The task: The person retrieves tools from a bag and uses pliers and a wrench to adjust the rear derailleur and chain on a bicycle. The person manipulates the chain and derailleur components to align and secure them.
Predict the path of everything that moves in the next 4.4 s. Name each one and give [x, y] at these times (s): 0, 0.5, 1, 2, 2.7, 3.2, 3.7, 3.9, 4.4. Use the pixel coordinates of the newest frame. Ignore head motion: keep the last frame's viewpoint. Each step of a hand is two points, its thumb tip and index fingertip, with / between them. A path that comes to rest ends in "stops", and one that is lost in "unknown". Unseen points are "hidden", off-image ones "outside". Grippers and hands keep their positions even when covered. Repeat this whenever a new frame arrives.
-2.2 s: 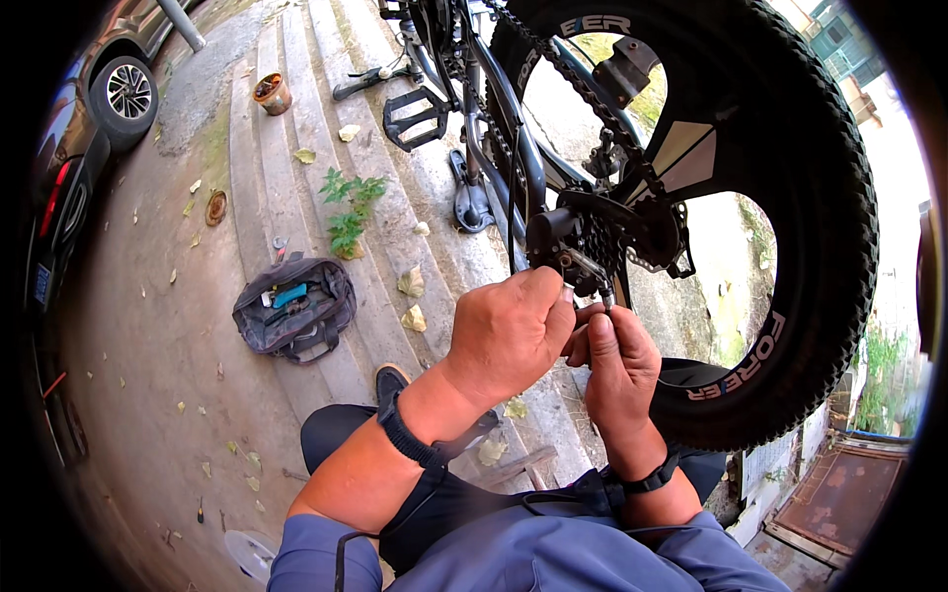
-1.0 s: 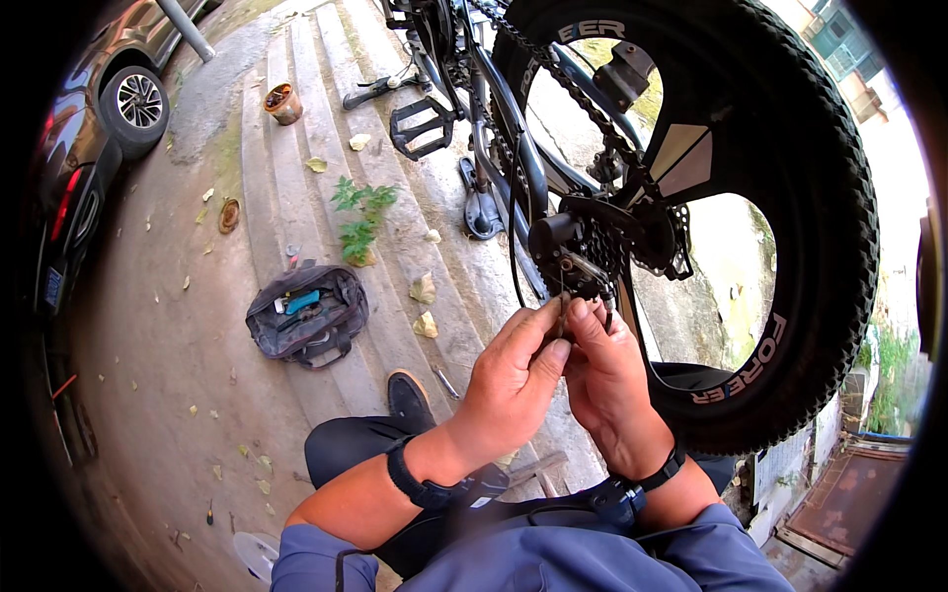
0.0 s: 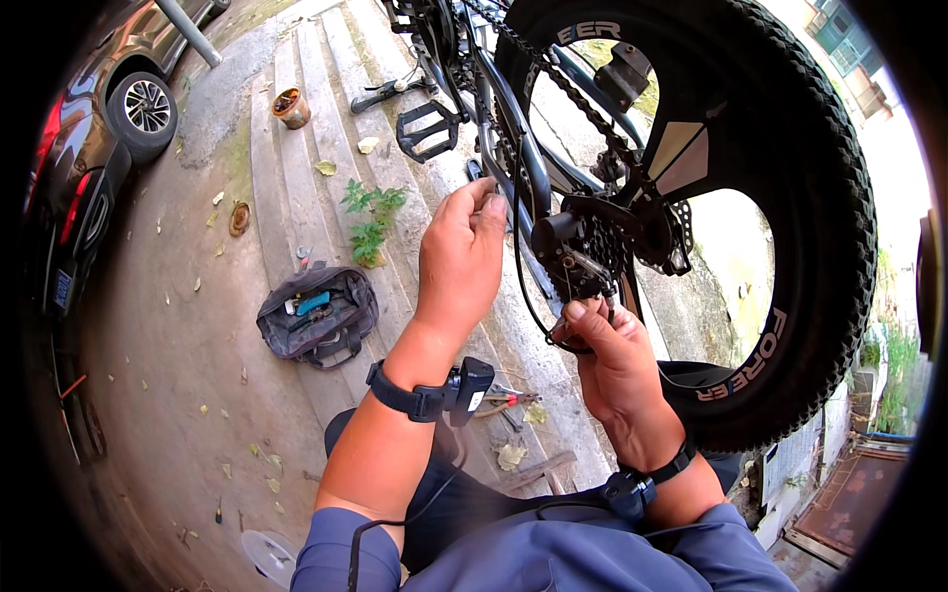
black derailleur shift cable: [552, 340] [542, 360] [543, 363] [546, 352] [560, 354] [566, 355] stops
left hand: [497, 201]/[490, 185] [518, 181]/[513, 189] [524, 177]/[516, 191] [506, 194]/[488, 189] [564, 294]/[549, 301] [563, 304]/[547, 306] [562, 312]/[546, 314] stops
right hand: [575, 306]/[579, 319] [568, 309]/[576, 325] [565, 313]/[576, 330] [566, 323]/[565, 320] [566, 331]/[567, 317] [601, 321]/[582, 333] stops

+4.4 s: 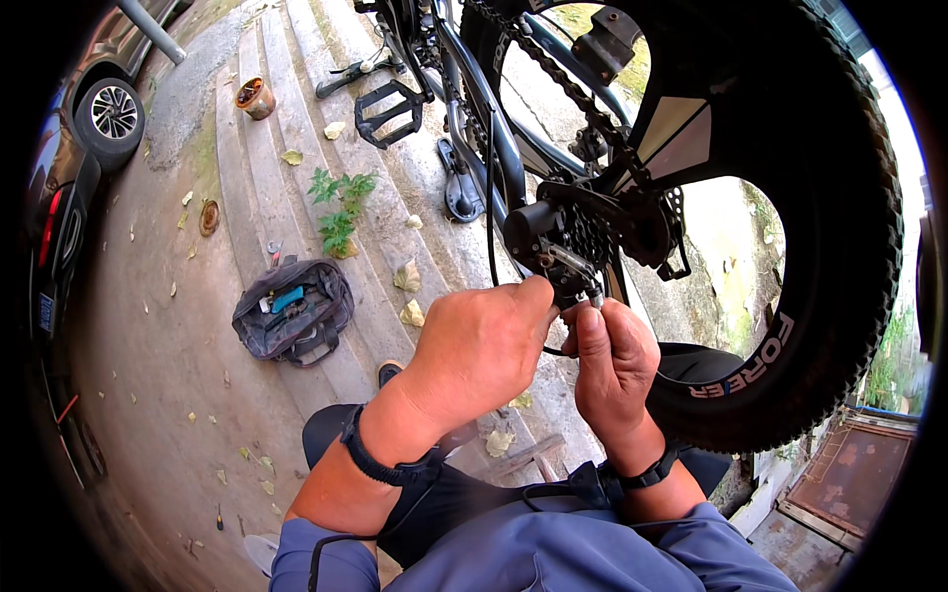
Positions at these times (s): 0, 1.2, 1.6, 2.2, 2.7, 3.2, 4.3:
left hand: [545, 314]/[526, 317] [546, 312]/[523, 320] [549, 319]/[523, 328] [575, 355]/[545, 358] [542, 301]/[549, 330] [546, 314]/[548, 335] [544, 323]/[550, 336]

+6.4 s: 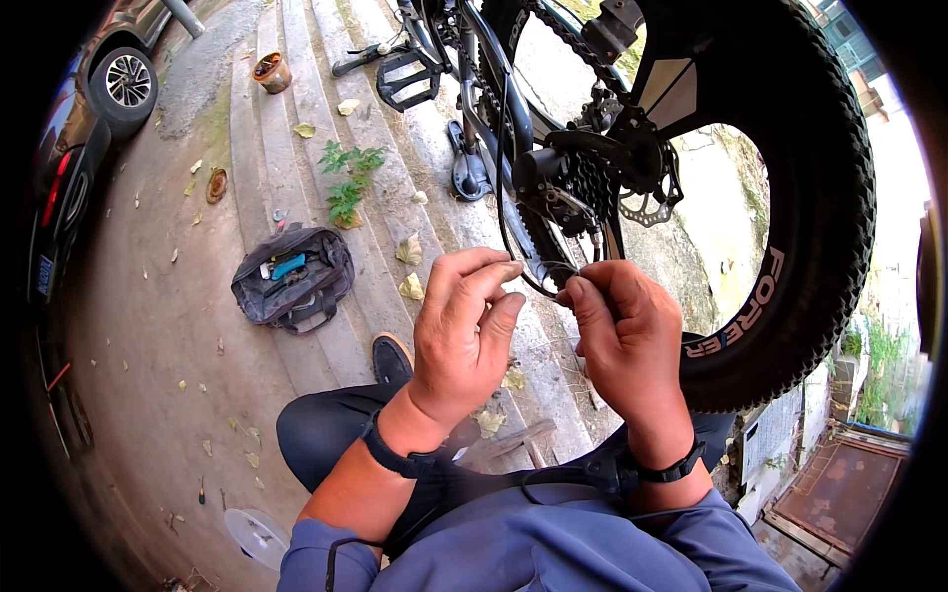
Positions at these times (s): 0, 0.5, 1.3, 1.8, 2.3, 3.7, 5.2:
red-handled pliers: hidden hidden hidden hidden hidden [510, 399] [487, 370]
black derailleur shift cable: [539, 289] [543, 290] [543, 290] [552, 293] [555, 296] [536, 299] [579, 349]
left hand: [517, 296]/[511, 266] [533, 282]/[525, 262] [535, 162]/[513, 172] [535, 165]/[511, 172] [534, 162]/[514, 168] [433, 277]/[411, 270] [469, 384]/[468, 375]
right hand: [568, 291]/[577, 289] [581, 292]/[589, 299] [539, 301]/[571, 300] [604, 274]/[600, 296] [678, 239]/[645, 280] [684, 222]/[644, 261] [744, 299]/[703, 329]

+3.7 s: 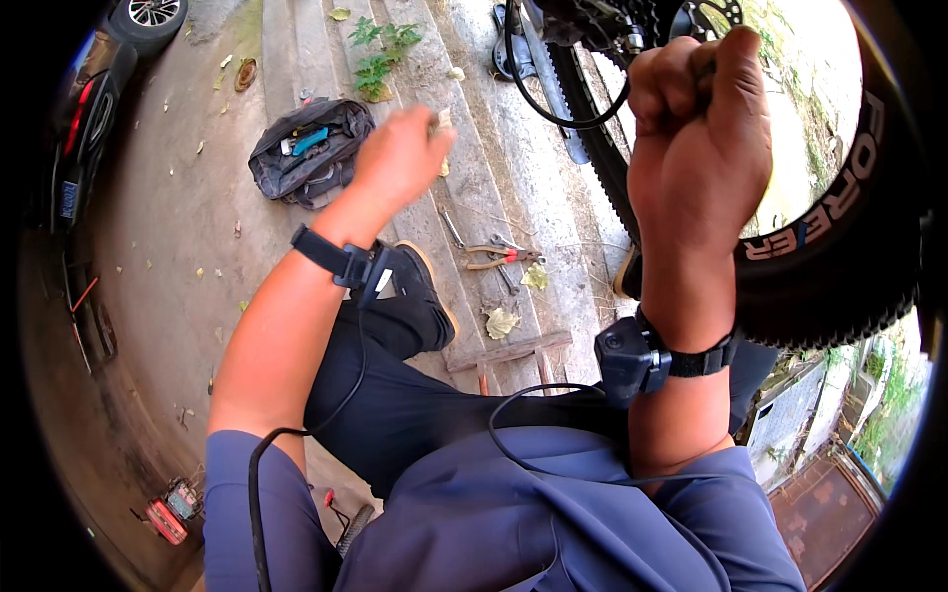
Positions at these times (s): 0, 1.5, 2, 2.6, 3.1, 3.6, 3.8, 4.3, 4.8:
red-handled pliers: [502, 256] [509, 264] [490, 232] [301, 147] [369, 147] [434, 170] [451, 174] [443, 177] [443, 177]
black derailleur shift cable: [552, 120] [610, 221] [573, 146] [558, 124] [555, 119] [595, 149] [637, 187] [683, 236] [580, 200]
left hand: [450, 134]/[428, 129] [489, 279]/[489, 269] [475, 237]/[473, 244] [292, 224]/[363, 185] [359, 204]/[380, 174] [411, 185]/[417, 174] [429, 186]/[436, 175] [444, 229]/[449, 229] [440, 227]/[439, 228]
right hand: [757, 49]/[704, 94] [847, 156]/[787, 198] [784, 69]/[744, 135] [770, 60]/[712, 108] [748, 58]/[712, 115] [799, 85]/[750, 136] [810, 102]/[779, 157] [821, 157]/[818, 201] [810, 179]/[751, 203]

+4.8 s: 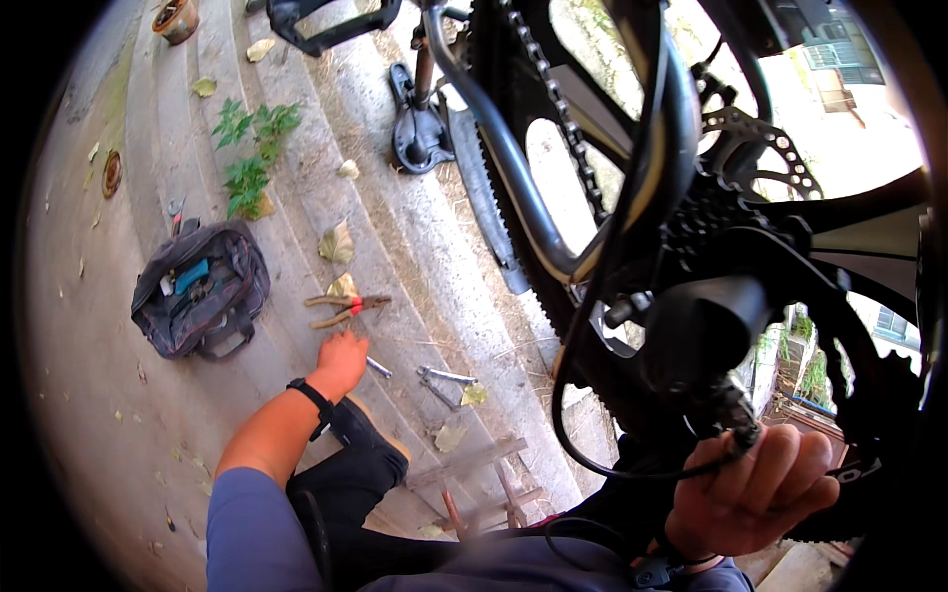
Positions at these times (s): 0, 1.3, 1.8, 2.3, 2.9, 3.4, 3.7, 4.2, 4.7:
silver combination wrench: [372, 363] [280, 524] [835, 494] [846, 467] [854, 468] [849, 454] [845, 457] [811, 463] [804, 476]
black derailleur shift cable: [591, 465] [625, 498] [639, 512] stops
left hand: [356, 352]/[354, 351] [364, 368]/[372, 327] [683, 344]/[650, 288] [709, 352]/[668, 294] [720, 357]/[674, 295] [720, 350]/[678, 291] [717, 349]/[676, 295] [691, 342]/[650, 290] [691, 344]/[647, 294]
right hand: [807, 486]/[758, 491] [816, 472]/[746, 481] [809, 468]/[743, 481] stops

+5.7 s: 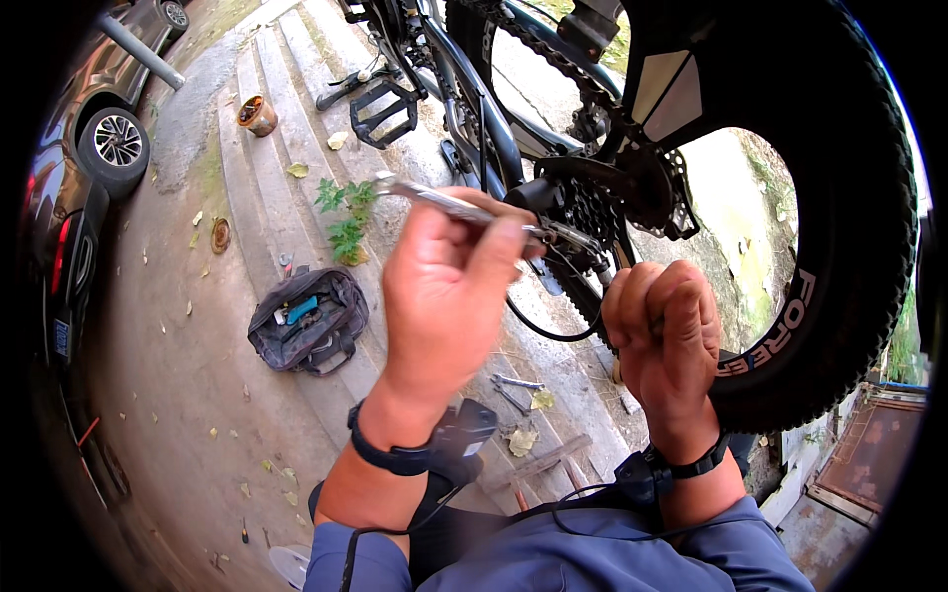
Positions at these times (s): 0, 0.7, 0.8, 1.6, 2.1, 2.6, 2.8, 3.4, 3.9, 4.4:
silver combination wrench: [456, 206] [503, 277] [503, 277] [507, 269] [420, 248] [497, 344] [498, 344] [505, 336] [491, 361] [484, 374]
black derailleur shift cable: [544, 333] [547, 334] [547, 334] [545, 334] [574, 334] [589, 327] [587, 329] [598, 330] [602, 344] [639, 369]
left hand: [496, 220]/[486, 201] [516, 289]/[498, 267] [516, 286]/[498, 266] [513, 281]/[506, 268] [432, 266]/[419, 259] [491, 354]/[489, 349] [491, 355]/[489, 349] [494, 345]/[495, 338] [485, 360]/[486, 355] [435, 349]/[426, 335]
right hand: [687, 293]/[650, 324] [687, 294]/[653, 329] [687, 294]/[653, 329] [691, 291]/[653, 319] [715, 270]/[677, 313] [725, 261]/[692, 305] [725, 264]/[691, 308] [734, 270]/[703, 313] [739, 291]/[710, 334] [781, 319]/[740, 324]

